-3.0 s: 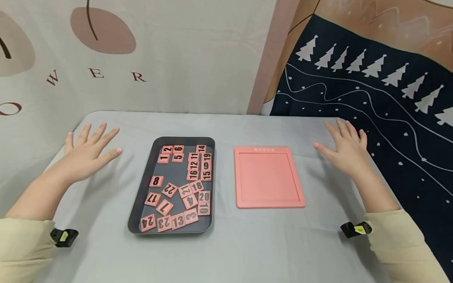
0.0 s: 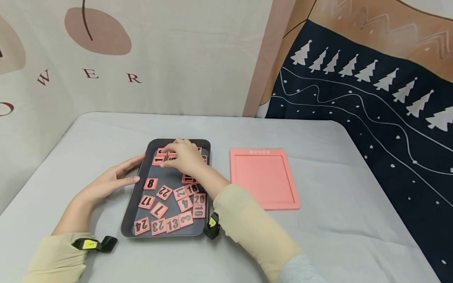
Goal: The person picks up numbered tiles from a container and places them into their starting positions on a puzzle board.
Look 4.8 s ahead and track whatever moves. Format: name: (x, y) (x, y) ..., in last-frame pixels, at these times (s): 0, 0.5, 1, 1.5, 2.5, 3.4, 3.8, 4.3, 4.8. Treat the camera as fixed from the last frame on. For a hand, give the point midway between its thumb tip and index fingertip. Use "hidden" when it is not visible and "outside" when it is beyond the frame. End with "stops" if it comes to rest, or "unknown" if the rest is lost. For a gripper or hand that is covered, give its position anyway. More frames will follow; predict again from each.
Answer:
pink number 1 tile: (159, 160) (158, 161) (156, 161) (157, 162) (169, 151) (214, 153) (233, 151) (240, 156) (240, 159)
right hand: (154, 158) (153, 161) (153, 163) (152, 163) (163, 156) (209, 157) (227, 155) (235, 160) (235, 163)

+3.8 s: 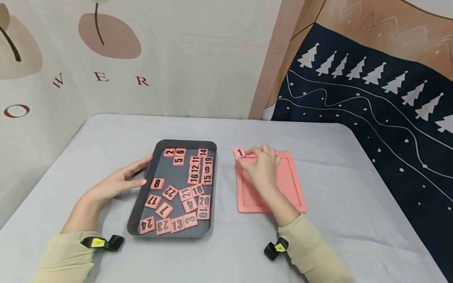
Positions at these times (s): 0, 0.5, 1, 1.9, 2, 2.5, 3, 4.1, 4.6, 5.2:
pink number 1 tile: (239, 153) (246, 158) stops
right hand: (233, 156) (241, 162) (240, 165) (231, 159) (227, 156) (199, 145) (176, 141) (163, 148) (164, 152) (166, 155)

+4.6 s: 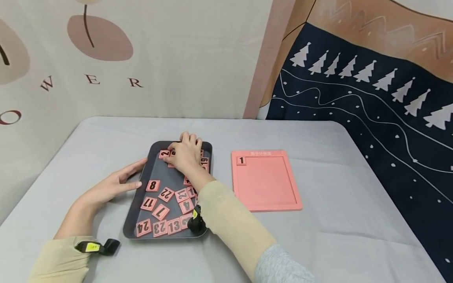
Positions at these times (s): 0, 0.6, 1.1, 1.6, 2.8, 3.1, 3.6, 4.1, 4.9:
pink number 2 tile: (164, 154) (166, 155) (163, 150) (167, 139) (239, 147) (250, 151) (255, 159) (265, 161) (261, 162)
right hand: (159, 153) (161, 156) (159, 152) (163, 140) (236, 150) (245, 154) (249, 162) (254, 162) (258, 161)

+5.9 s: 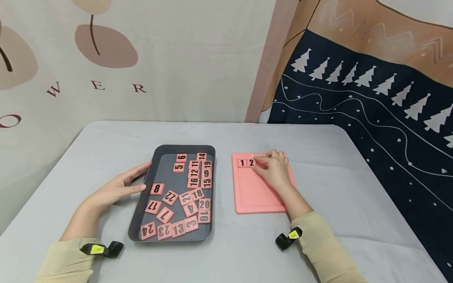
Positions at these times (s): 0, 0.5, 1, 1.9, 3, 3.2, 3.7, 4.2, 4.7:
right hand: (248, 162) (244, 161) (231, 164) (204, 185) (197, 169) (195, 170) (186, 178) stops

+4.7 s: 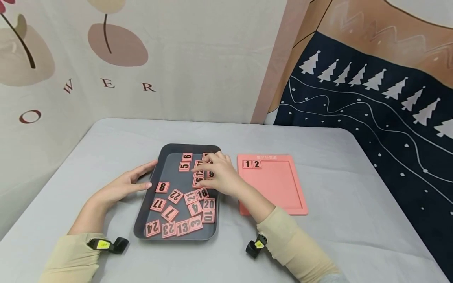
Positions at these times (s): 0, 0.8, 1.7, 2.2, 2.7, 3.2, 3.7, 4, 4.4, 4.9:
pink number 3 tile: (195, 223) (195, 223) (194, 226) (192, 229) (195, 209) (232, 182) (259, 165) (267, 164) stops
right hand: (188, 178) (186, 211) (187, 228) (188, 228) (193, 209) (229, 183) (257, 165) (264, 165) stops

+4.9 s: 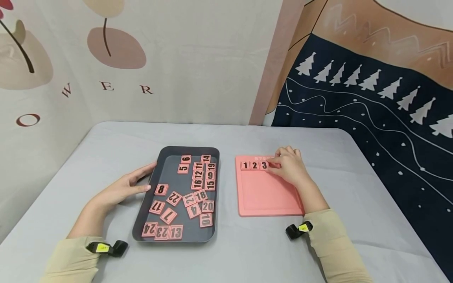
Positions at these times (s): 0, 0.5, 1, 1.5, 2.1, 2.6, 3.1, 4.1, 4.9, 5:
pink number 4 tile: (193, 211) (193, 211) (193, 211) (193, 211) (193, 211) (193, 210) (190, 212) (188, 205) (228, 177) (234, 175)
right hand: (261, 165) (257, 164) (235, 168) (201, 187) (185, 206) (186, 209) (183, 210) (183, 207) (224, 181) (230, 178)

